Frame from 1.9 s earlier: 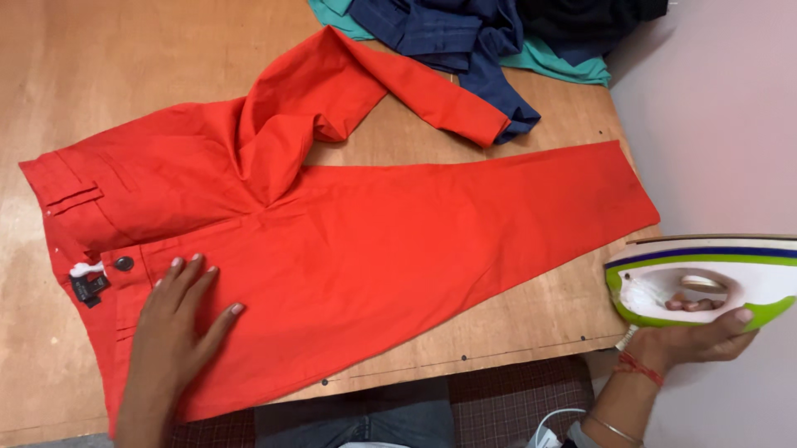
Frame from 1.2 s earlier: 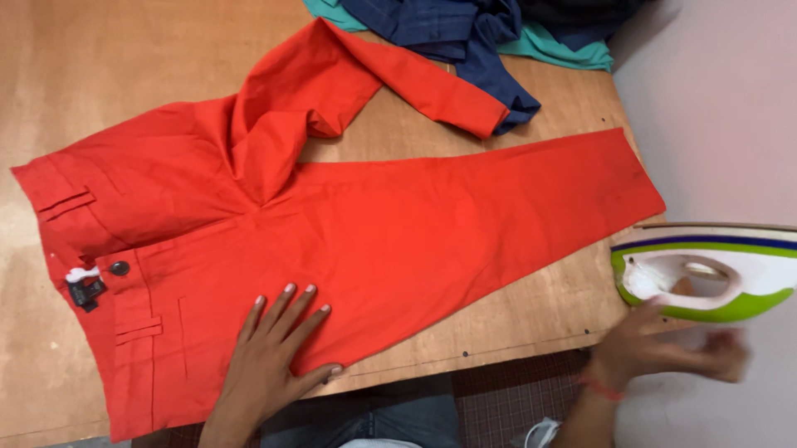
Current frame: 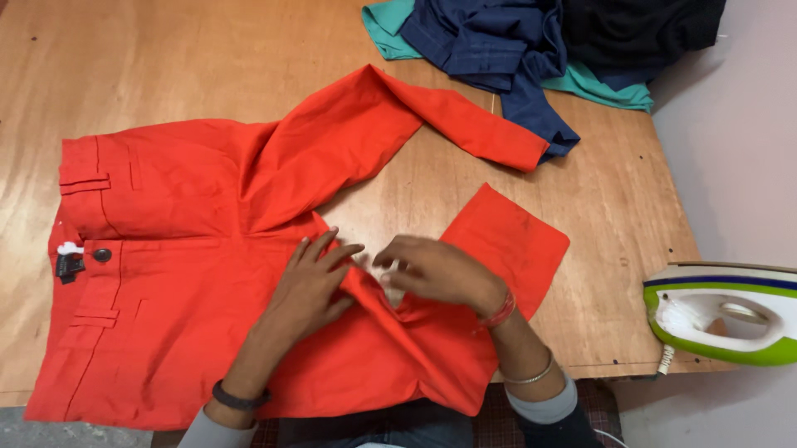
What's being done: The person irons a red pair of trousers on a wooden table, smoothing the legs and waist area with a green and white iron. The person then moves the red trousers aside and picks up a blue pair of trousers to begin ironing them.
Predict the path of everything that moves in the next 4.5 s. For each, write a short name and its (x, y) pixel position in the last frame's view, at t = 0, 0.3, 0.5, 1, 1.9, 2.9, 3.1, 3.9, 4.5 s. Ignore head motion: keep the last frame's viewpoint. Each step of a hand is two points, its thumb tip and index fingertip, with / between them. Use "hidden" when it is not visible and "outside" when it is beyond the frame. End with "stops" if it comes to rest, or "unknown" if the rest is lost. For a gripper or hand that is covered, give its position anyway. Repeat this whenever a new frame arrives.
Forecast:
red trousers: (268, 255) (267, 255) (265, 260) (190, 244) (199, 210) (245, 120) (288, 153) (281, 192) (302, 193)
left hand: (340, 300)/(353, 264) (226, 311)/(243, 307) (150, 322)/(176, 305) (77, 183)/(89, 156) (307, 231)/(303, 175) (139, 168)/(135, 138) (118, 184)/(98, 163) (112, 270)/(100, 240) (350, 235)/(324, 178)
right hand: (384, 278)/(377, 262) (449, 168)/(455, 126) (462, 155)/(476, 123) (481, 165)/(495, 150) (427, 247)/(439, 198) (638, 169)/(624, 158) (636, 237)/(611, 222) (614, 305)/(595, 281) (503, 249)/(517, 213)

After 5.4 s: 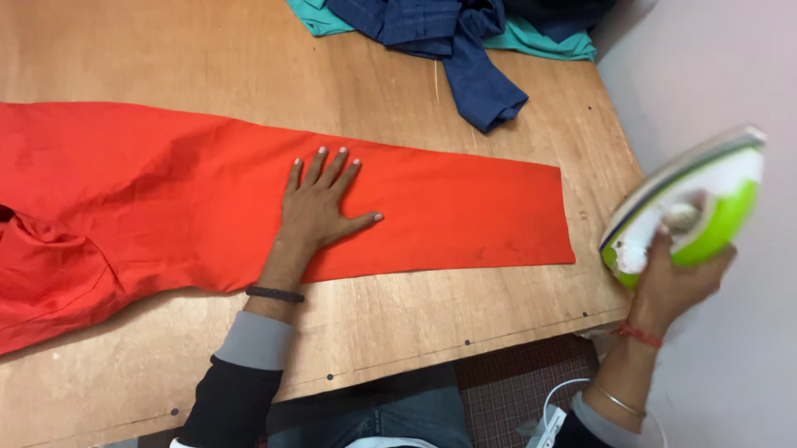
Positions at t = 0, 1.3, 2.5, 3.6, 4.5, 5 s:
green and white iron: (685, 209) (543, 214) (527, 244) (438, 211) (452, 200) (426, 192)
left hand: (379, 221)/(354, 162) (371, 213)/(351, 162) (360, 205)/(340, 160) (314, 176)/(286, 142) (307, 177)/(278, 147) (306, 178)/(277, 149)
right hand: (659, 229)/(703, 226) (546, 180)/(546, 151) (522, 199)/(529, 173) (412, 181)/(430, 188) (425, 167)/(442, 173) (400, 157)/(420, 165)

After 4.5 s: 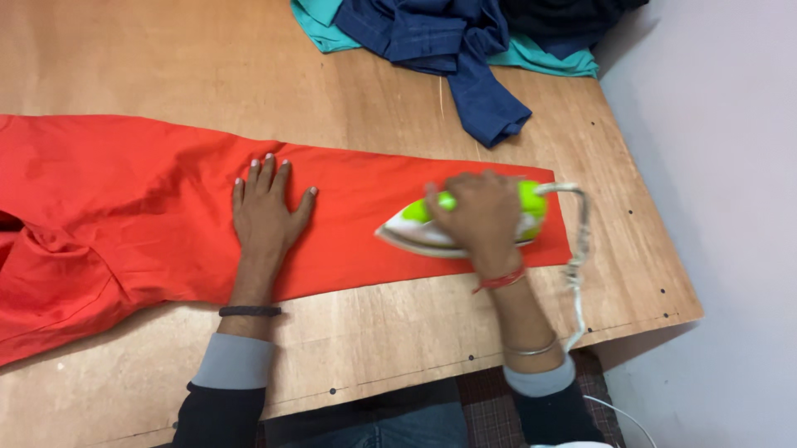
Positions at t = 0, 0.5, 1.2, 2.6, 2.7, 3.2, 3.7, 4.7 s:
green and white iron: (461, 221) (435, 213) (462, 193) (504, 178) (509, 177) (476, 203) (515, 230) (557, 237)
left hand: (312, 192)/(284, 162) (311, 193)/(283, 163) (299, 190)/(283, 164) (298, 192)/(278, 166) (298, 191)/(276, 165) (382, 211)/(360, 168) (372, 203)/(351, 163) (371, 204)/(351, 164)
right hand: (431, 185)/(448, 190) (406, 174)/(426, 182) (433, 147)/(449, 159) (480, 130)/(499, 145) (487, 128)/(505, 143) (441, 160)/(482, 172) (488, 191)/(531, 187) (535, 192)/(579, 201)

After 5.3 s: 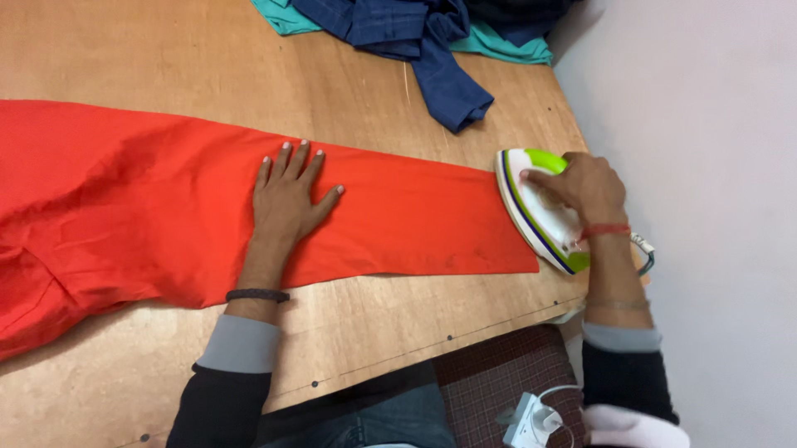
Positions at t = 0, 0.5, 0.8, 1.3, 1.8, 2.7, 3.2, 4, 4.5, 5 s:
green and white iron: (548, 209) (525, 222) (486, 226) (460, 217) (443, 211) (413, 207) (408, 202) (393, 186) (386, 183) (382, 195)
left hand: (339, 188)/(318, 149) (339, 190)/(318, 150) (340, 192)/(319, 150) (337, 192)/(318, 153) (337, 189)/(319, 151) (323, 183)/(316, 156) (312, 186)/(305, 159) (336, 243)/(285, 161) stops
right hand: (520, 173)/(560, 178) (491, 194)/(513, 196) (445, 207)/(473, 197) (418, 196)/(446, 190) (398, 184)/(434, 180) (363, 184)/(398, 177) (351, 176)/(387, 168) (338, 151)/(366, 132) (330, 155)/(359, 145) (327, 163)/(352, 156)

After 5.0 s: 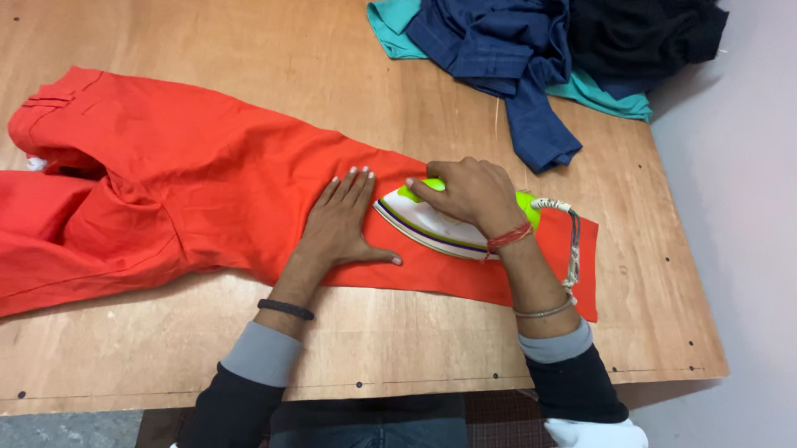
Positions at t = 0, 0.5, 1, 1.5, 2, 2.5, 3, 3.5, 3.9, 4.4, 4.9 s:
red trousers: (270, 197) (270, 197) (270, 197) (270, 197) (270, 197) (270, 197) (270, 197) (352, 215) (330, 216) stops
green and white iron: (455, 219) (461, 243) (460, 254) (495, 259) (465, 252) (506, 255) (596, 264) (592, 245) (498, 273) (491, 268) (477, 261)
left hand: (398, 261)/(368, 170) (370, 203)/(365, 172) (371, 206)/(366, 176) (371, 205)/(368, 176) (363, 211)/(366, 177) (386, 227)/(382, 190) (528, 295)/(522, 232) (505, 287)/(500, 284) (405, 258)/(409, 222) (392, 241)/(401, 219) (377, 225)/(393, 209)
right hand: (410, 182)/(432, 178) (418, 220)/(435, 213) (421, 209)/(438, 232) (470, 212)/(475, 224) (439, 201)/(448, 215) (485, 203)/(492, 214) (638, 203)/(617, 240) (609, 187)/(602, 217) (450, 257)/(473, 231) (444, 253)/(471, 234) (430, 245)/(458, 229)

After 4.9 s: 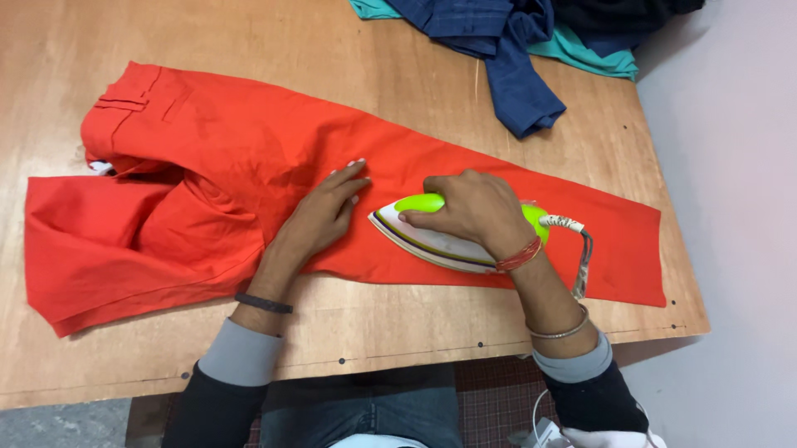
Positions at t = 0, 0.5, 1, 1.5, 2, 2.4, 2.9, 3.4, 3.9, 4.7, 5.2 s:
green and white iron: (455, 233) (441, 242) (431, 253) (477, 234) (472, 214) (452, 215) (439, 212) (434, 205) (454, 205) (493, 203) (510, 213)
left hand: (352, 200)/(368, 183) (344, 199)/(364, 180) (342, 197)/(361, 177) (375, 232)/(369, 180) (386, 258)/(363, 167) (384, 257)/(361, 163) (385, 258)/(358, 161) (383, 258)/(353, 160) stops
right hand: (405, 218)/(434, 201) (386, 238)/(405, 205) (386, 272)/(405, 236) (435, 213)/(463, 200) (429, 194)/(451, 173) (410, 208)/(429, 178) (397, 208)/(413, 177) (382, 197)/(406, 165) (405, 175)/(435, 163) (459, 155)/(488, 158) (479, 170)/(505, 163)

